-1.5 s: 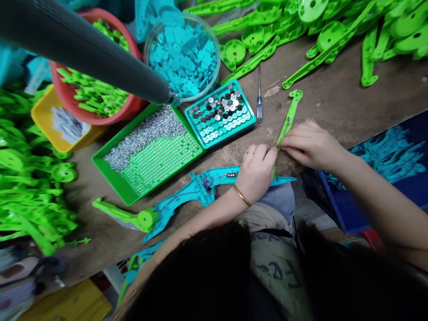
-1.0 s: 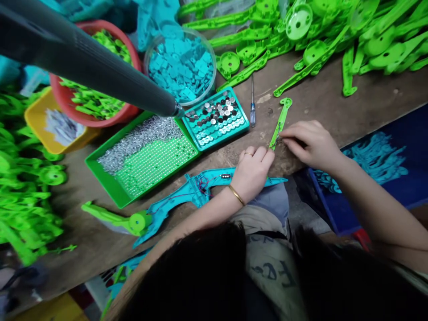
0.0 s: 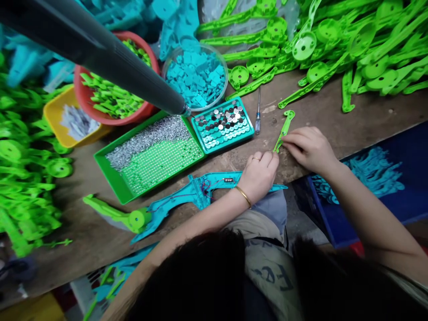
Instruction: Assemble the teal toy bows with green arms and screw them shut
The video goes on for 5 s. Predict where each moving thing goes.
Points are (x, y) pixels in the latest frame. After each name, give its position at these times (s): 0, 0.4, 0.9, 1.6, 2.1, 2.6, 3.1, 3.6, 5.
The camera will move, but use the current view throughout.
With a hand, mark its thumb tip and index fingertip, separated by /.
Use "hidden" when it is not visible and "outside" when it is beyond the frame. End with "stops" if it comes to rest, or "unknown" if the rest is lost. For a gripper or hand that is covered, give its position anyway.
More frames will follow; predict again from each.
left hand: (274, 165)/(276, 154) (274, 165)/(276, 157) (275, 168)/(275, 155) (266, 175)/(265, 161) (265, 168)/(261, 169) (264, 167)/(263, 169) (260, 171)/(262, 169) (227, 183)/(235, 177) (232, 178)/(234, 179)
right hand: (284, 145)/(280, 142) (286, 148)/(278, 142) (283, 152)/(275, 146) (283, 157)/(275, 150) (273, 165)/(267, 161) (271, 166)/(270, 164) (269, 165)/(270, 165) (266, 165)/(269, 163) (238, 194)/(239, 180)

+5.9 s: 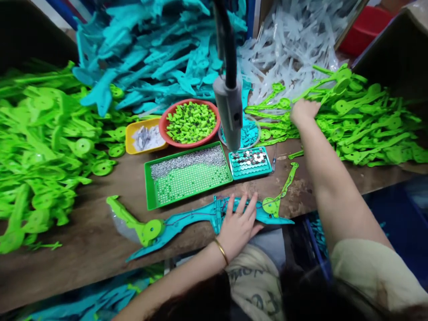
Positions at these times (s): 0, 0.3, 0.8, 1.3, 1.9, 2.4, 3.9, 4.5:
translucent plastic blade insert: hidden (308, 122) (302, 182) (299, 189) (295, 187) (291, 187) (291, 192) (291, 183)
green arm cover half: hidden hidden hidden hidden hidden hidden (344, 144) (294, 191)
left hand: (261, 224)/(257, 208) (265, 223)/(259, 205) (284, 225)/(276, 203) (284, 226)/(275, 203) (284, 226)/(275, 202) (284, 226)/(274, 203) (290, 228)/(286, 203) (275, 203)/(272, 200)
right hand: (296, 106)/(301, 105) (321, 120)/(324, 128) (298, 197)/(303, 191) (294, 195)/(298, 192) (288, 193)/(294, 193) (282, 194)/(291, 196) (326, 161)/(335, 155) (275, 209)/(275, 186)

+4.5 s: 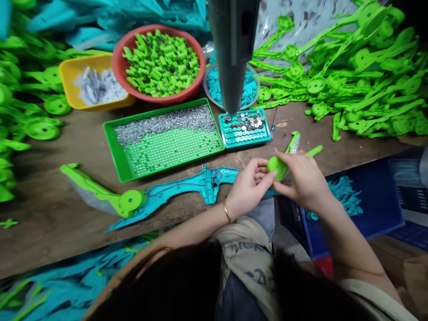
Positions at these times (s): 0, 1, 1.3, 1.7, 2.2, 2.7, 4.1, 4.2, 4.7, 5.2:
teal toy bow body: (210, 183) (209, 183) (208, 183) (208, 183) (205, 183) (205, 185) (199, 180) (200, 178) (206, 177) (204, 182)
translucent plastic blade insert: (294, 151) (292, 156) (288, 166) (288, 165) (308, 160) (304, 169) (320, 168) (319, 169) (311, 165) (298, 172)
green arm cover half: (296, 160) (286, 155) (283, 161) (285, 157) (305, 154) (307, 157) (316, 162) (316, 163) (309, 159) (294, 164)
left hand: (274, 173)/(269, 170) (267, 198)/(261, 181) (269, 192)/(272, 180) (269, 195)/(272, 181) (300, 170)/(289, 169) (294, 179)/(286, 178) (276, 188)/(272, 182) (279, 189)/(274, 182) (272, 185)/(266, 180) (269, 186)/(263, 182)
right hand: (273, 179)/(273, 155) (265, 185)/(258, 168) (287, 162)/(282, 142) (294, 138)/(294, 132) (316, 139)/(321, 123) (299, 150)/(303, 155) (277, 197)/(276, 176) (271, 200)/(273, 181) (268, 197)/(272, 185) (312, 132)/(309, 134)

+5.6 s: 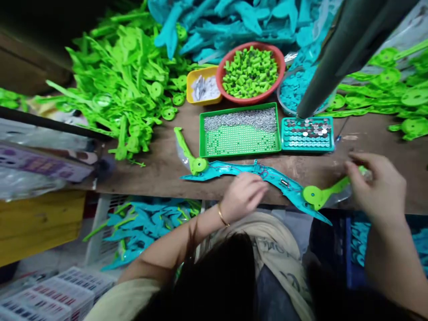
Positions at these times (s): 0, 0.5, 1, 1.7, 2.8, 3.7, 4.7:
teal toy bow body: (257, 172) (255, 177) (245, 179) (247, 177) stops
left hand: (269, 192)/(271, 190) (254, 173)/(257, 167) (242, 174)/(247, 170) (254, 179)/(259, 176) (249, 181)/(255, 175) (253, 180)/(257, 176) (248, 192)/(254, 185)
right hand: (345, 163)/(346, 158) (253, 183)/(262, 187) unknown

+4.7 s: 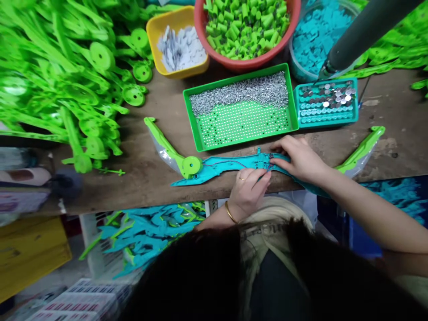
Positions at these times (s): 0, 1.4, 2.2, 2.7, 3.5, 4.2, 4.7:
left hand: (267, 183)/(271, 174) (266, 176)/(264, 177) (277, 169)/(277, 165) (277, 168)/(276, 165) (276, 167)/(278, 159) (276, 168)/(277, 162) (276, 168)/(277, 162)
right hand: (271, 159)/(272, 153) (272, 161)/(276, 156) (298, 169)/(300, 170) (295, 169)/(295, 170) (285, 166)/(289, 165) (289, 164)/(290, 165) (286, 169)/(290, 167)

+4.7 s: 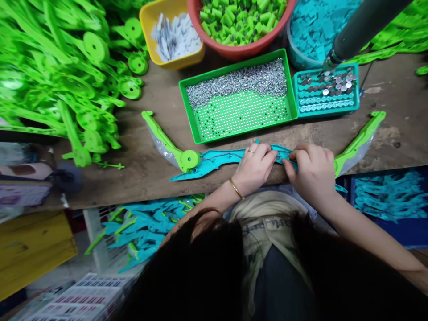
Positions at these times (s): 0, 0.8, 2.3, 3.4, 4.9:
left hand: (275, 159)/(276, 153) (275, 159)/(276, 155) (273, 158)/(278, 153) (274, 160)/(286, 159) (266, 159)/(267, 156)
right hand: (284, 160)/(289, 158) (283, 153)/(286, 153) (289, 162)/(290, 156) (296, 182)/(291, 170) (279, 167)/(278, 163)

